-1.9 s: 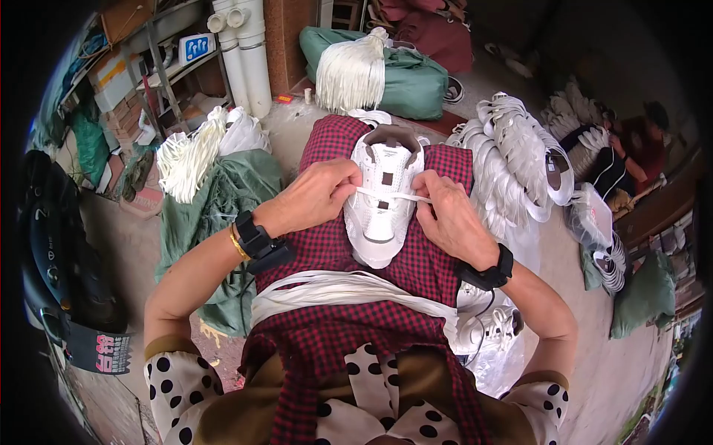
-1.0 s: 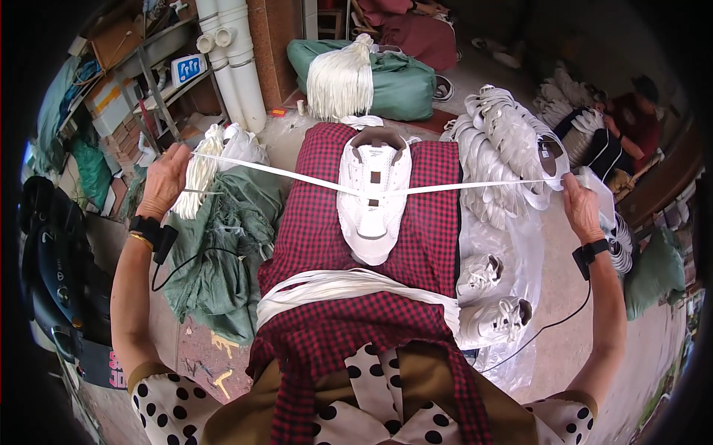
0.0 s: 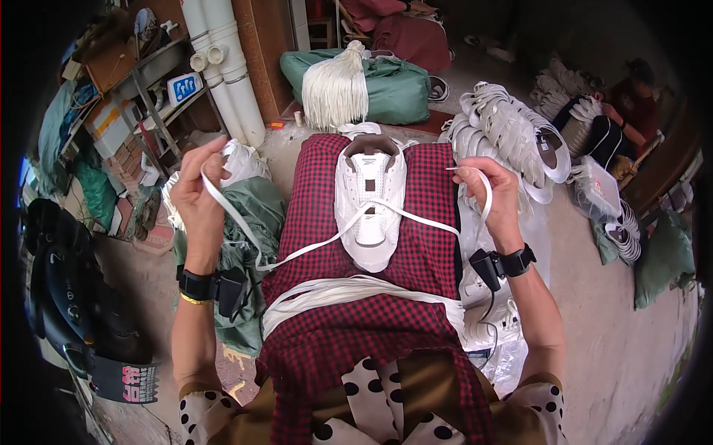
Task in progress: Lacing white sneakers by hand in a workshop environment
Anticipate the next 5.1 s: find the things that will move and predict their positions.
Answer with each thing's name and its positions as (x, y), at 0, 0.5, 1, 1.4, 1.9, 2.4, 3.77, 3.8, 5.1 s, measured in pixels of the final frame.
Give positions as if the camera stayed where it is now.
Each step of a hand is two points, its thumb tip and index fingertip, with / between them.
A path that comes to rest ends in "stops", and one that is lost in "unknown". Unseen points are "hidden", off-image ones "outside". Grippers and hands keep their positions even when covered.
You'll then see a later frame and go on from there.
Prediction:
flat white shoelace: (371, 204) (368, 207) (370, 206) (369, 209) (370, 210) (372, 213) (399, 226) (399, 227) (369, 202)
left hand: (218, 154)/(224, 139) (347, 204)/(350, 199) (342, 204)/(342, 200) (347, 203)/(346, 198) (339, 198)/(356, 188) (338, 200)/(338, 202) (386, 207)/(384, 204) (387, 213)/(386, 208) (350, 225)/(349, 214)
right hand: (459, 170)/(457, 163) (394, 202)/(394, 197) (388, 204)/(399, 198) (385, 204)/(389, 199) (395, 204)/(384, 183) (400, 192)/(388, 198) (381, 185)/(368, 176) (381, 193)/(365, 183) (394, 206)/(387, 198)

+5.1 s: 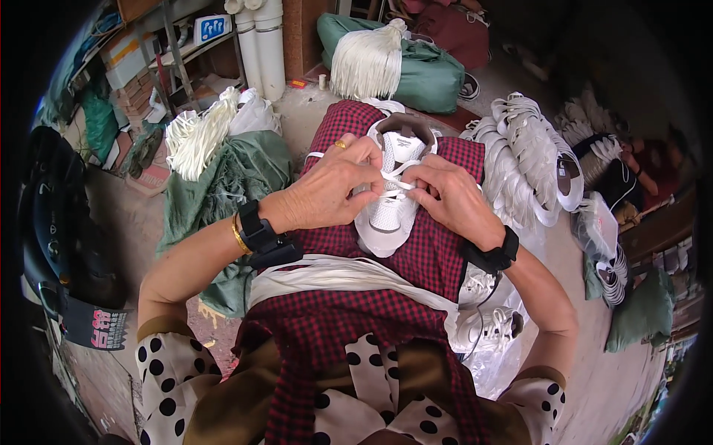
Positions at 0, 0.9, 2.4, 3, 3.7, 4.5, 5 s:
left hand: (368, 199)/(370, 187) (358, 158)/(355, 154) (367, 175)/(369, 164) (357, 167)/(366, 150) (241, 112)/(243, 105) (201, 90)/(205, 75) (365, 163)/(372, 160)
right hand: (416, 190)/(411, 181) (414, 188)/(413, 174) (447, 160)/(459, 187) (457, 171)/(460, 146) (528, 191)/(527, 185) (522, 190)/(518, 182) (427, 174)/(426, 174)

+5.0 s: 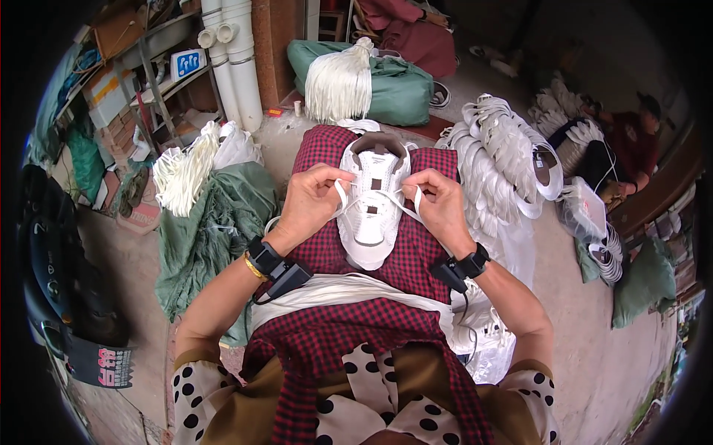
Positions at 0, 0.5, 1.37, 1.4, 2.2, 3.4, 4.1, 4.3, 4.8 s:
flat white shoelace: (372, 196) (373, 195) (368, 199) (368, 199) (354, 207) (374, 203) (379, 204) stops
left hand: (347, 185)/(352, 181) (347, 186)/(351, 182) (353, 188)/(361, 177) (354, 188)/(362, 177) (347, 191)/(355, 184) (360, 184)/(355, 187) (358, 188)/(359, 188) (362, 185)/(363, 183) (366, 190)/(367, 186)
right hand: (406, 187)/(406, 188) (402, 194)/(401, 191) (380, 173)/(368, 165) (375, 174)/(363, 165) (363, 183)/(364, 168) (376, 162)/(381, 143) (374, 166)/(375, 155) stops

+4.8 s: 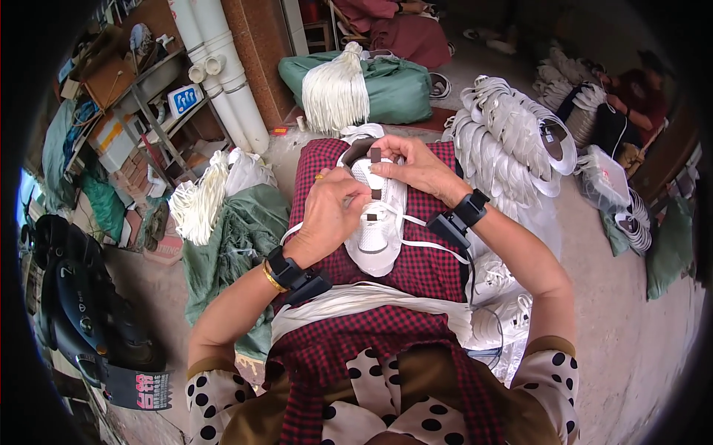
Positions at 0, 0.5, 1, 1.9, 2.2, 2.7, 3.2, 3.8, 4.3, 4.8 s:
flat white shoelace: (381, 208) (379, 209) (380, 210) (369, 209) (369, 208) (387, 197) (392, 205) stops
left hand: (365, 198)/(364, 193) (369, 199)/(367, 189) (366, 193)/(364, 136) (370, 192)/(382, 162) (370, 192)/(384, 163) (368, 183)/(371, 146) (375, 199)/(383, 189) (379, 202)/(385, 193) stops
right hand: (371, 170)/(371, 161) (370, 172)/(373, 162) (376, 174)/(375, 160) (385, 195)/(385, 178) (387, 195)/(383, 180) (469, 158)/(468, 153) (403, 204)/(414, 198) (403, 195)/(407, 201) (397, 197)/(387, 160) (396, 204)/(394, 182)

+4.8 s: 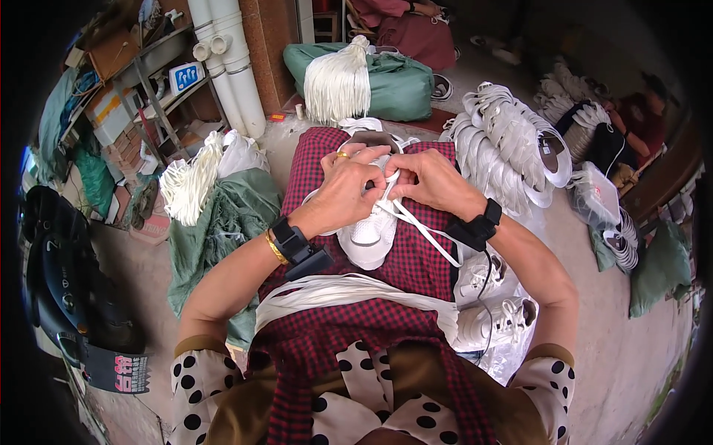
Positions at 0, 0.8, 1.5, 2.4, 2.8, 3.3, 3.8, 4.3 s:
flat white shoelace: (390, 204) (341, 197) (384, 194) (371, 194) stops
left hand: (374, 195)/(377, 190) (260, 164)/(256, 163) (371, 188)/(375, 180) (367, 174)/(360, 167) (361, 175)/(359, 167) (346, 188)/(346, 183) (347, 188)/(349, 186) (353, 176)/(364, 141)
right hand: (391, 199)/(391, 177) (337, 170)/(334, 157) (417, 173)/(413, 176) (387, 182)/(390, 179) (375, 181)/(376, 185) (376, 177)/(381, 179) (378, 186)/(383, 188) (388, 183)/(394, 186)

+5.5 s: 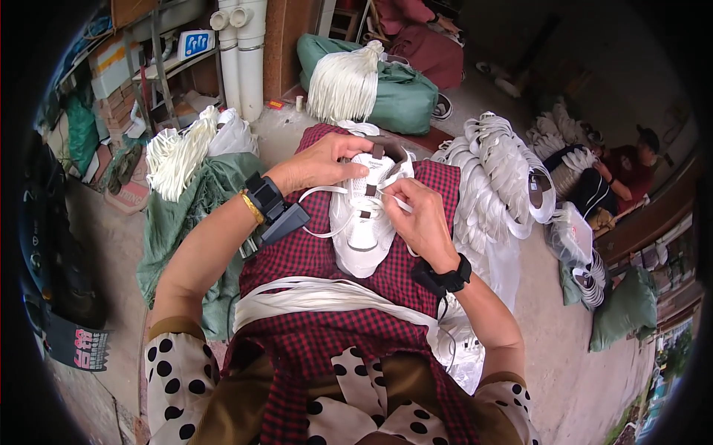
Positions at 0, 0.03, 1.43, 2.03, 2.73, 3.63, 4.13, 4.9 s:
flat white shoelace: (365, 201) (365, 201) (364, 204) (365, 204) (363, 207) (372, 208) stops
left hand: (363, 172)/(376, 152) (363, 172)/(376, 152) (359, 194)/(381, 164) (359, 193)/(379, 164) (360, 199)/(381, 168) (354, 194)/(355, 187) stops
right hand: (390, 199)/(392, 195) (390, 199)/(392, 195) (377, 201)/(379, 199) (382, 200)/(385, 194) (378, 198)/(388, 141) (373, 194)/(377, 148) (383, 201)/(377, 153) (379, 197)/(378, 156)

